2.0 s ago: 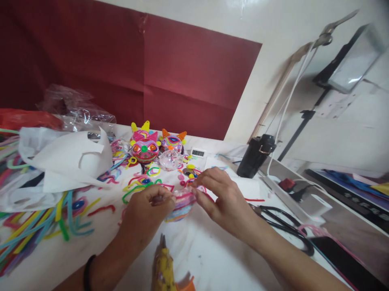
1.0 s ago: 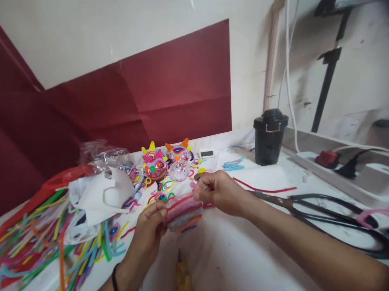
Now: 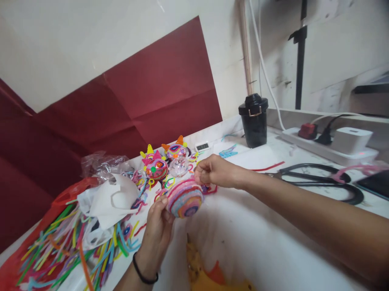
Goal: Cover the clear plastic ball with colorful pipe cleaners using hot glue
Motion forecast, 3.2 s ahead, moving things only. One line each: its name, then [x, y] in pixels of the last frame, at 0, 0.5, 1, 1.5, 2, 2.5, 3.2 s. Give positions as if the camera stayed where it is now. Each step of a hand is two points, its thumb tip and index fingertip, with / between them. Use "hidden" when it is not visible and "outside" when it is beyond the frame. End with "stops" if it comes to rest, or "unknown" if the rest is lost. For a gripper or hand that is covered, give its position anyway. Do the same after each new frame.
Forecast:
right hand: [204, 181]/[198, 183] [206, 186]/[203, 191] [204, 186]/[201, 187] [203, 182]/[200, 183] [208, 186]/[205, 189] [203, 183]/[201, 183] [202, 174]/[202, 174]

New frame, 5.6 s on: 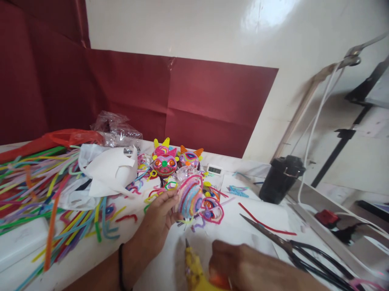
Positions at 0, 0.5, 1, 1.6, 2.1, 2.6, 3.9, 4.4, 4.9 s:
yellow hot glue gun: [199, 277] [223, 247] [212, 244] [208, 243] [208, 242] [208, 243] [228, 239] [219, 264] outside
left hand: [182, 197]/[179, 194] [185, 198]/[183, 200] [187, 198]/[187, 201] [186, 200]/[187, 201] [185, 199]/[186, 200] [186, 199]/[186, 202] [184, 196]/[182, 203] [179, 196]/[175, 204] [179, 200]/[175, 209]
right hand: [232, 286]/[219, 273] [251, 273]/[222, 233] [233, 261]/[217, 233] [231, 260]/[216, 238] [232, 261]/[219, 237] [231, 263]/[215, 234] [251, 258]/[240, 219] unknown

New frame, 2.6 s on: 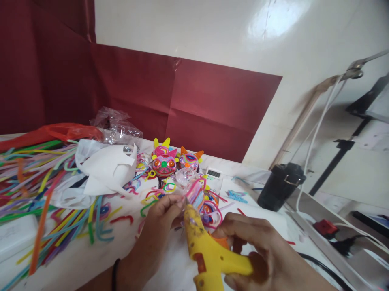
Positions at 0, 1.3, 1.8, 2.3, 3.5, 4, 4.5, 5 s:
plastic ball half covered in colorful pipe cleaners: [194, 196] [189, 206] [187, 205] [189, 207] [209, 235] [209, 240] stops
yellow hot glue gun: [209, 251] [230, 248] [218, 275] outside stops
left hand: [187, 203]/[187, 205] [185, 200]/[181, 206] [179, 199]/[174, 207] [179, 203]/[175, 212] [197, 230]/[196, 234] [200, 230]/[198, 235] stops
right hand: [233, 274]/[218, 242] [253, 269]/[244, 227] unknown

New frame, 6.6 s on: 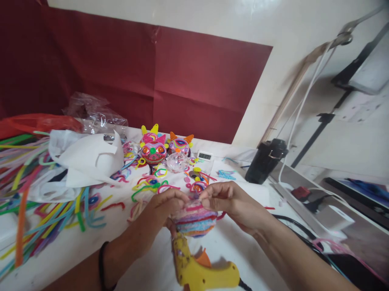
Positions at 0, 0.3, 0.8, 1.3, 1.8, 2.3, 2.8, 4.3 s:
plastic ball half covered in colorful pipe cleaners: [196, 217] [197, 218] [193, 220] [197, 213] [197, 213] [202, 212] [221, 194] [217, 198]
left hand: [187, 203]/[189, 205] [191, 206]/[186, 221] [191, 206]/[186, 217] [192, 202]/[188, 212] [191, 200]/[186, 212] [195, 208]/[193, 211] [223, 196]/[217, 207] [216, 186]/[210, 195]
right hand: [201, 208]/[201, 203] [200, 212]/[202, 207] [196, 212]/[195, 202] [203, 207]/[202, 198] [206, 206]/[209, 204] [211, 215]/[215, 192] [229, 198]/[235, 179] [233, 184]/[231, 189]

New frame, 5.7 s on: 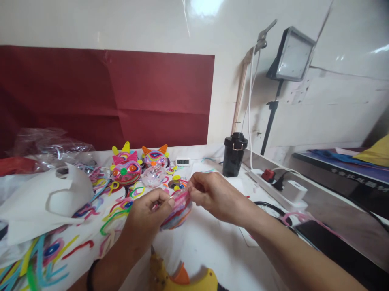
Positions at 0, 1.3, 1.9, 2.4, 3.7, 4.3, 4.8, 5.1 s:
right hand: [195, 192]/[194, 199] [196, 197]/[196, 202] [197, 197]/[199, 200] [200, 183]/[202, 188] [189, 188]/[187, 195] [189, 193]/[196, 198] [188, 194]/[196, 197] [187, 191]/[197, 196]

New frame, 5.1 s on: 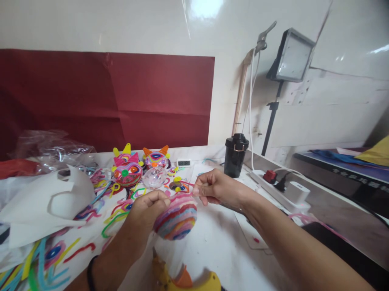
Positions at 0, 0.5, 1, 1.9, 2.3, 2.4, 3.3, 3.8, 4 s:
plastic ball half covered in colorful pipe cleaners: [177, 217] [173, 209] [169, 205] [160, 197] [158, 195] [157, 195] [154, 184] [158, 185] [159, 186]
yellow hot glue gun: [169, 283] [169, 283] [169, 283] [169, 283] [157, 270] [157, 272] [211, 202] [209, 205] [207, 211]
left hand: [171, 199]/[165, 209] [167, 197]/[163, 207] [160, 194]/[156, 205] [151, 182]/[150, 192] [149, 179]/[148, 191] [150, 179]/[149, 191] [146, 191]/[150, 199] [152, 197]/[157, 206] [154, 199]/[159, 207]
right hand: [189, 193]/[199, 197] [192, 186]/[196, 195] [187, 196]/[187, 199] [179, 286]/[174, 281] [182, 277]/[174, 275] [179, 278]/[175, 273] [219, 216]/[210, 203] [230, 226]/[211, 209] [234, 232]/[210, 212]

